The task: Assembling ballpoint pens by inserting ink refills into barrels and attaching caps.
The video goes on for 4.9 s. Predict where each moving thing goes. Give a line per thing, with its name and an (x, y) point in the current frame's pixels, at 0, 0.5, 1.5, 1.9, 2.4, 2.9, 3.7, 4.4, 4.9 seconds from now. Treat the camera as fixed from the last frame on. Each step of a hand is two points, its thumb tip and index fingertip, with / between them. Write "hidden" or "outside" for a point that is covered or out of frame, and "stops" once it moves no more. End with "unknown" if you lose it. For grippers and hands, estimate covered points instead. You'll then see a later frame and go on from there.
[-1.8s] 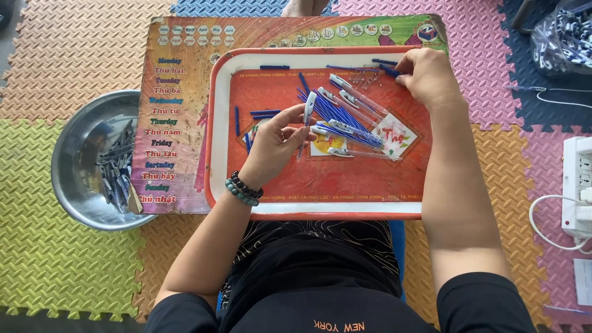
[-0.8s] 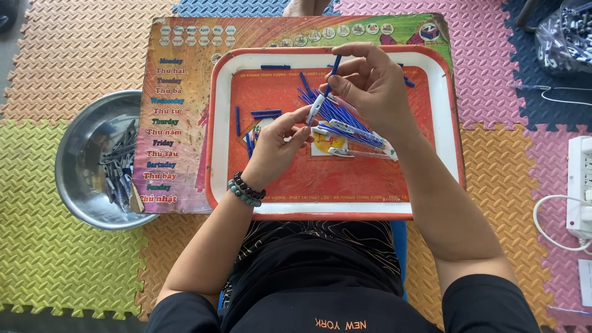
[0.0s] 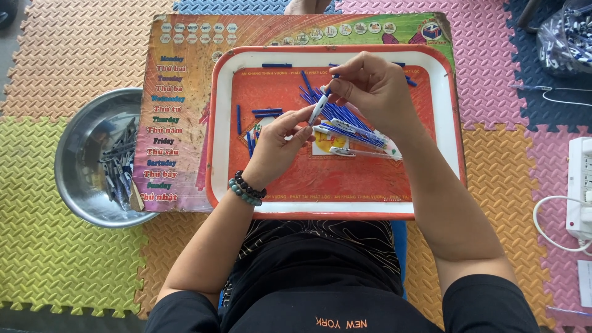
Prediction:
clear pen barrel with white clip: (314, 115) (313, 114) (122, 124) (123, 162) hidden hidden hidden hidden hidden
clear pen barrel with white clip: (362, 154) (362, 154) (362, 154) (362, 154) (362, 154) (353, 152) (312, 134) (304, 151) (301, 134)
left hand: (310, 130)/(318, 107) (309, 130)/(314, 108) (131, 132)/(117, 114) (101, 151)/(89, 140) (324, 154)/(341, 148) (332, 149)/(337, 140) (317, 123)/(317, 101) (303, 129)/(305, 121) (298, 135)/(307, 131)
right hand: (330, 86)/(334, 76) (332, 87)/(328, 87) (380, 77)/(382, 73) (371, 85)/(373, 77) (375, 73)/(382, 74) (361, 64)/(364, 57) (326, 100)/(327, 91) (361, 86)/(362, 83) (370, 80)/(368, 76)

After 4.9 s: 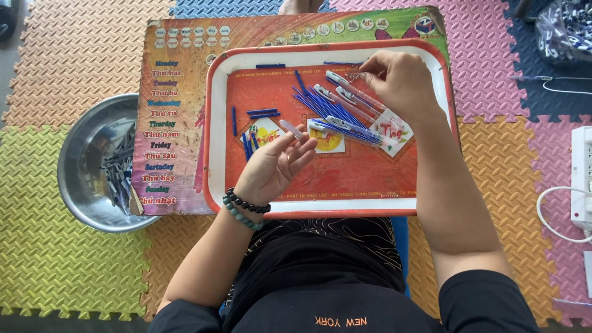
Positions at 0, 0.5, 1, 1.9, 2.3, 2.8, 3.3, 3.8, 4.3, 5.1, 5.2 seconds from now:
clear pen barrel with white clip: (295, 132) (292, 127) (300, 125) (296, 131) (307, 140) (304, 135) (294, 128) (302, 136) (308, 140) (305, 126) (305, 126)
blue pen plunger cap: hidden hidden hidden hidden hidden hidden hidden (392, 66) (328, 80) (320, 93) (317, 97)
thin blue ink refill: hidden hidden hidden hidden (345, 61) (313, 95) (293, 133) (302, 141) hidden hidden hidden
left hand: (293, 134)/(302, 129) (299, 121)/(297, 100) (305, 125)/(305, 104) (302, 123)/(296, 99) (314, 135)/(316, 111) (310, 131)/(310, 108) (297, 121)/(284, 87) (306, 127)/(300, 96) (315, 135)/(316, 112) (309, 128)/(308, 106) (309, 128)/(308, 106)
right hand: (364, 76)/(361, 72) (316, 86)/(320, 80) (315, 90)/(321, 84) (321, 90)/(319, 85) (348, 48)/(372, 13) (321, 83)/(318, 71) (385, 56)/(383, 51) (392, 77)/(394, 75) (326, 82)/(323, 61) (321, 90)/(319, 79) (321, 90)/(318, 84)

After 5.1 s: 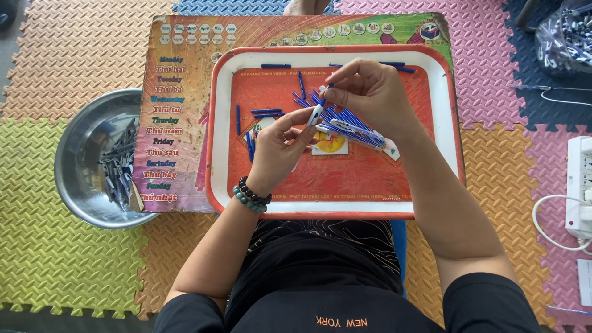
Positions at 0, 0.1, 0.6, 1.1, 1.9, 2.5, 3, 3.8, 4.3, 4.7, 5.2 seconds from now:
clear pen barrel with white clip: (309, 127) (309, 126) (308, 122) (308, 124) (308, 124) (113, 147) hidden hidden hidden hidden hidden
clear pen barrel with white clip: (359, 93) (359, 93) (359, 93) (359, 93) (359, 93) (359, 93) (359, 93) (359, 93) (324, 85) (311, 103) (300, 99)
thin blue ink refill: hidden hidden hidden hidden hidden hidden hidden (366, 75) (339, 85) (369, 58) (359, 73)
left hand: (314, 129)/(313, 107) (314, 129)/(313, 107) (308, 127)/(307, 105) (306, 129)/(308, 109) (304, 142)/(308, 104) (118, 150)/(108, 132) (165, 105)/(153, 86) (312, 102)/(317, 96) (331, 100)/(328, 84) (313, 106)/(310, 85) (305, 95)/(302, 79)
right hand: (328, 91)/(326, 80) (327, 91)/(325, 86) (324, 98)/(323, 103) (324, 103)/(320, 106) (330, 89)/(326, 89) (337, 107)/(338, 105) (336, 112)/(336, 109) (372, 89)/(369, 81) (340, 105)/(337, 92) (360, 67)/(364, 46) (361, 79)/(366, 71)

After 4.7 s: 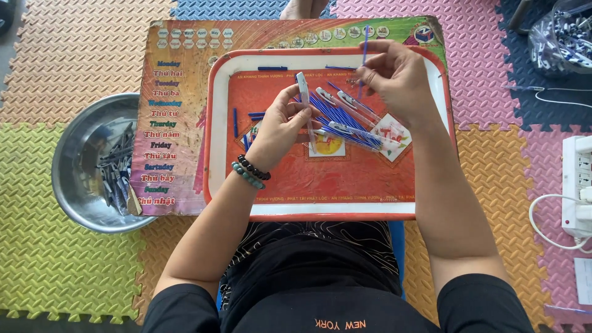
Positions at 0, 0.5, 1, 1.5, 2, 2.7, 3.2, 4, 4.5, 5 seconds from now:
clear pen barrel with white clip: (307, 106) (296, 102) (320, 124) stops
blue pen plunger cap: hidden hidden hidden hidden hidden hidden hidden (380, 66) (343, 73) (341, 82)
thin blue ink refill: (364, 61) (355, 76) (358, 59) (358, 59) (350, 72) (370, 52) (343, 81) (314, 127) hidden hidden
left hand: (310, 109)/(306, 88) (301, 98)/(298, 83) (323, 122)/(331, 103) (319, 123)/(328, 103) (320, 125)/(331, 105) (323, 127)/(335, 106) (321, 123)/(333, 100) (320, 120)/(328, 94) (323, 124)/(332, 97) (323, 124)/(333, 101)
right hand: (355, 70)/(359, 49) (357, 82)/(361, 74) (346, 67)/(351, 63) (349, 68)/(354, 65) (339, 79)/(344, 77) (359, 56)/(361, 47) (341, 89)/(331, 77) (378, 65)/(379, 63) (340, 76)/(338, 53) (346, 74)/(344, 64)

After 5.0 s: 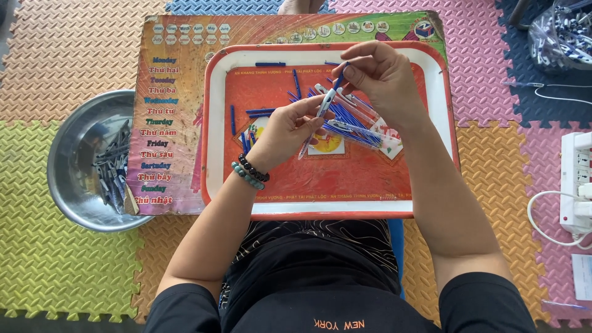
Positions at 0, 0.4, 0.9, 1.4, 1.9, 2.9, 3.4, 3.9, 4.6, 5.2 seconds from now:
clear pen barrel with white clip: (317, 122) (316, 121) (313, 118) (313, 117) (171, 97) hidden hidden hidden hidden hidden
clear pen barrel with white clip: hidden hidden hidden hidden (339, 132) (339, 132) (335, 132) (310, 116) (313, 115) (306, 116)
left hand: (321, 121)/(331, 97) (321, 120)/(330, 96) (316, 117)/(325, 94) (316, 114)/(327, 93) (173, 105)/(162, 77) (281, 122)/(288, 119) (307, 123)/(309, 120) (318, 96)/(323, 78) (321, 106)/(325, 90) (310, 102)/(314, 80)
right hand: (344, 70)/(342, 59) (344, 70)/(345, 65) (335, 79)/(330, 80) (336, 80)/(329, 78) (392, 56)/(392, 54) (374, 80)/(380, 75) (343, 76)/(345, 70) (337, 71)/(345, 64) (337, 74)/(328, 75) (347, 68)/(349, 67)

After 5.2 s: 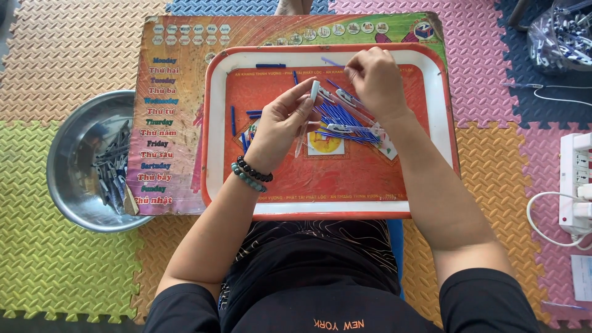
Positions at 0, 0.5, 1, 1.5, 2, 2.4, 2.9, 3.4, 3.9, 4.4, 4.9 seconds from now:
clear pen barrel with white clip: (306, 117) (312, 122) (312, 122) (314, 122) (303, 111) (282, 102) (289, 106) (305, 116) (308, 119) (311, 123) (314, 128)
blue pen plunger cap: (382, 65) (382, 65) (382, 65) (382, 65) (382, 65) (382, 65) (385, 64) (335, 78) (338, 80) (343, 79) (337, 81)
thin blue ink refill: (347, 68) (353, 51) (339, 62) (321, 108) (303, 114) (283, 106) (289, 111) (304, 120) (306, 124) (308, 128) (311, 132)
left hand: (310, 103)/(314, 81) (318, 108)/(326, 90) (316, 108)/(326, 90) (317, 108)/(328, 91) (298, 96)/(306, 74) (275, 84)/(279, 66) (284, 87)/(293, 73) (305, 98)/(314, 83) (311, 104)/(320, 88) (315, 109)/(325, 94) (319, 112)/(329, 98)
right hand: (347, 69)/(349, 68) (352, 54)/(354, 48) (335, 70)/(338, 64) (334, 73)/(337, 68) (366, 73)/(367, 71) (406, 56)/(407, 54) (392, 65)/(395, 62) (341, 74)/(341, 70) (347, 72)/(342, 71) (345, 74)/(343, 59) (340, 79)/(340, 68)

